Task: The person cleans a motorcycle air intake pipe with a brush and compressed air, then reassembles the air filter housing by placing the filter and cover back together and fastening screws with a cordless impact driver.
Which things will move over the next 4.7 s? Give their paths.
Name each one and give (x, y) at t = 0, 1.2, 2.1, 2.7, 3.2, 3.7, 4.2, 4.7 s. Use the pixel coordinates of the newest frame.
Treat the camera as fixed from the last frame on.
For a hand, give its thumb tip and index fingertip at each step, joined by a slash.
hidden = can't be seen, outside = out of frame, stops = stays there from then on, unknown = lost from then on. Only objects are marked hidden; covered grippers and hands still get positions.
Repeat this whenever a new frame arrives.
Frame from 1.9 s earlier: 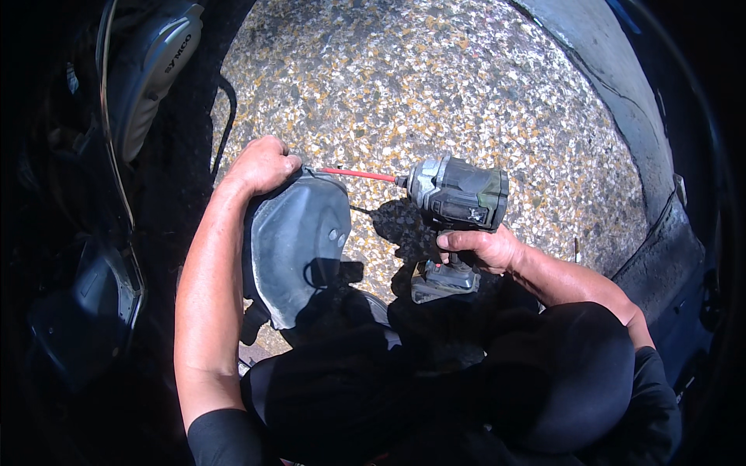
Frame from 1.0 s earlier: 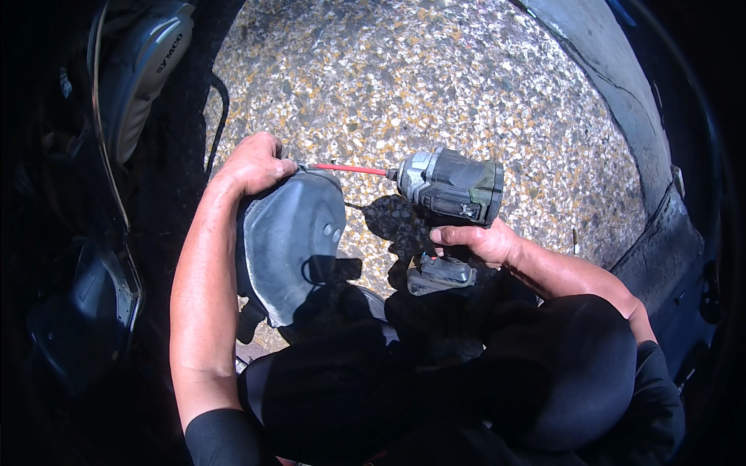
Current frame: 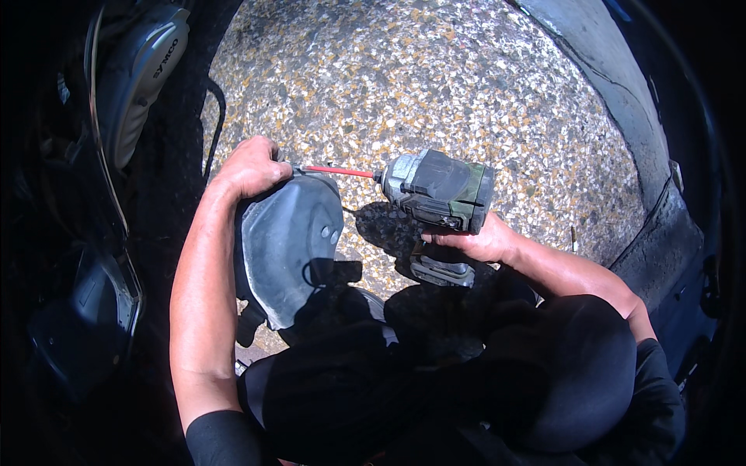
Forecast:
cordless impact driver with red bit: (439, 192) (458, 183) (469, 183) (467, 189) (466, 198) (479, 183) (480, 195) (468, 205)
gray air filter housing with ribbed hose: (290, 245) (289, 249) (289, 249) (289, 249) (289, 249) (289, 249) (289, 246) (277, 229)
small metal screw: hidden hidden (264, 167) (259, 169) (256, 178) (226, 191) (236, 223) (253, 244)
left hand: (283, 170)/(268, 167) (258, 153)/(269, 140) (260, 156)/(266, 155) (257, 154)/(260, 159) (256, 162)/(257, 173) (208, 171)/(240, 165) (227, 273)/(210, 267) (238, 276)/(228, 273)
right hand: (428, 245)/(419, 218) (433, 232)/(426, 214) (445, 242)/(437, 221) (452, 256)/(438, 227) (459, 251)/(444, 226) (460, 250)/(432, 222) (462, 264)/(441, 237) (451, 269)/(440, 243)

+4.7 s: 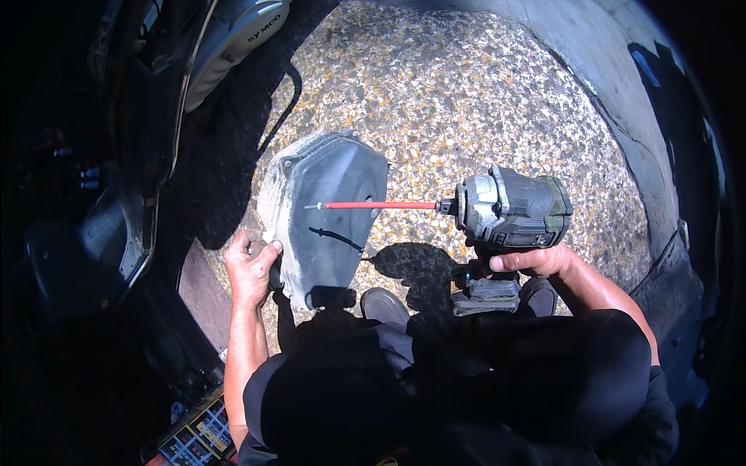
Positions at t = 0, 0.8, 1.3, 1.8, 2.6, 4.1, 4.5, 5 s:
cordless impact driver with red bit: (511, 212) (447, 202) (437, 198) (436, 203) (439, 209) (443, 238) (437, 250) (430, 256)
gray air filter housing with ribbed hose: (324, 212) (325, 171) stops
small metal screw: (314, 206) (287, 187) (281, 179) (279, 180) (280, 180) hidden hidden hidden
left hand: (279, 242)/(268, 236) (285, 185)/(272, 178) (284, 184)/(273, 177) (284, 183)/(273, 177) (285, 183)/(274, 178) (289, 255)/(295, 240) (291, 265)/(294, 259) (294, 268)/(302, 260)
right hand: (490, 264)/(482, 243) (440, 259)/(429, 233) (427, 251)/(419, 220) (427, 250)/(418, 220) (437, 250)/(424, 226) (447, 270)/(438, 239) (453, 281)/(445, 260) (447, 283)/(440, 269)

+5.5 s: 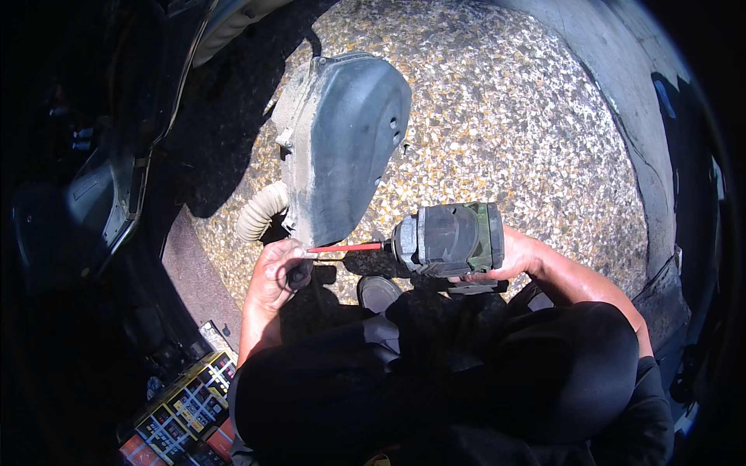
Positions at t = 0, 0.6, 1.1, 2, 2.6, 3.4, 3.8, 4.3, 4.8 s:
cordless impact driver with red bit: (449, 240) (456, 223) (464, 211) (472, 203) (477, 213) (481, 215) (479, 215) (472, 220) (470, 221)
gray air filter housing with ribbed hose: (344, 140) (344, 140) (344, 140) (360, 118) stops
left hand: (299, 249)/(301, 257) (310, 244)/(315, 251) (276, 234)/(291, 242) (289, 185)/(284, 178) (292, 191)/(291, 194) (300, 222)/(306, 215) (310, 220)/(309, 216) (310, 215)/(311, 214) (311, 208)/(314, 210)
right hand: (465, 285)/(447, 258) (456, 274)/(446, 253) (458, 261)/(452, 251) (461, 256)/(457, 235) (470, 262)/(462, 244) (474, 264)/(467, 239) (471, 266)/(467, 244) (466, 269)/(460, 243) (465, 271)/(457, 242)

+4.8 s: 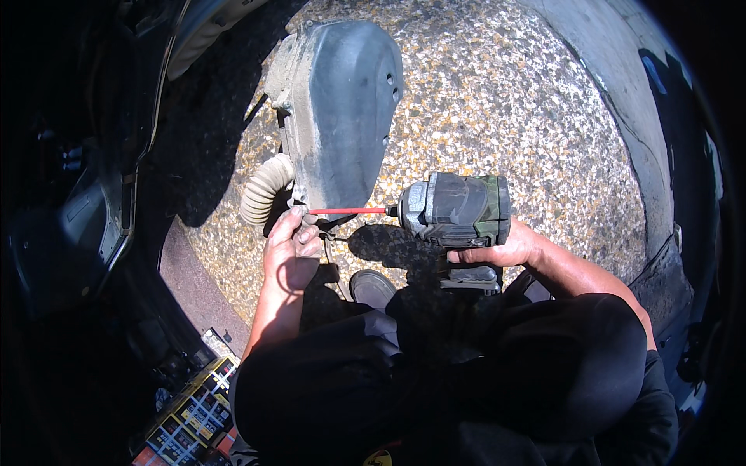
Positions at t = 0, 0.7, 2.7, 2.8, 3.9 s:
cordless impact driver with red bit: (456, 212) (447, 226) (437, 230) (438, 230) (439, 253)
left hand: (294, 210)/(298, 212) (295, 207)/(299, 209) (321, 206)/(301, 196) (323, 207)/(302, 197) (300, 240)/(297, 222)
right hand: (453, 263)/(444, 233) (456, 264)/(442, 245) (447, 256)/(427, 240) (455, 238)/(437, 224) (459, 225)/(439, 244)

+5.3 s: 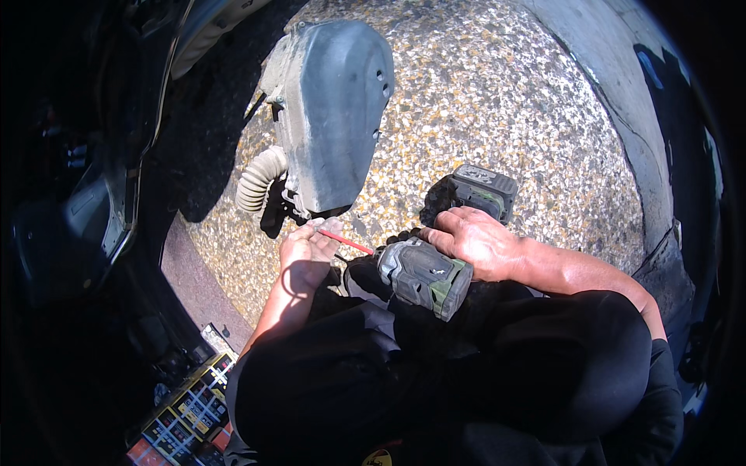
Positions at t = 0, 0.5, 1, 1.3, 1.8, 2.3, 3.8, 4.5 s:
cordless impact driver with red bit: (429, 273) (429, 267) (422, 264) (418, 267) (413, 264) (420, 261) (459, 271) (442, 187)
gray air filter housing with ribbed hose: (330, 112) (330, 112) (330, 112) (330, 112) (330, 112) (330, 112) (308, 95) (277, 75)
left hand: (307, 225)/(316, 220) (314, 223)/(323, 216) (306, 223)/(297, 208) (306, 222)/(301, 209) (307, 220)/(300, 208) (311, 218)/(319, 221) (309, 204)/(305, 201) (241, 154)/(239, 155)
right hand: (448, 264)/(427, 235) (455, 244)/(425, 225) (447, 240)/(420, 224) (444, 244)/(423, 230) (433, 235)/(413, 217) (438, 238)/(413, 220) (483, 252)/(470, 235) (465, 219)/(431, 152)

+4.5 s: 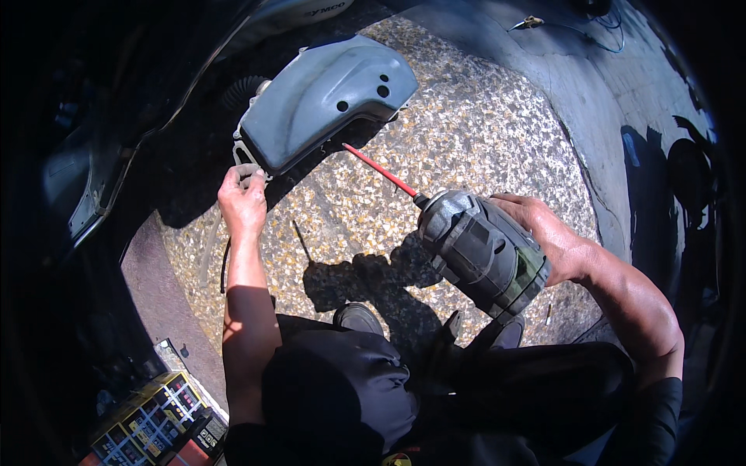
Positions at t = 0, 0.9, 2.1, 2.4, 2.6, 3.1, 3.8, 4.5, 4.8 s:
cordless impact driver with red bit: (483, 253) (450, 254) (370, 183) (338, 138) (319, 141) (348, 142) (501, 151) (539, 219) (544, 218)
left hand: (259, 170)/(256, 170) (266, 174)/(266, 172) (273, 182)/(269, 173) (278, 178)/(265, 174) (278, 177)/(264, 175) (275, 184)/(260, 178) (357, 195)/(342, 185) (385, 192)/(381, 179) (366, 193)/(357, 180)
right hand: (499, 281)/(477, 222) (465, 287)/(444, 227) (387, 225)/(367, 204) (360, 192)/(356, 172) (356, 182)/(352, 166) (367, 185)/(359, 167) (514, 217)/(500, 191) (533, 258)/(525, 241) (536, 258)/(530, 239)

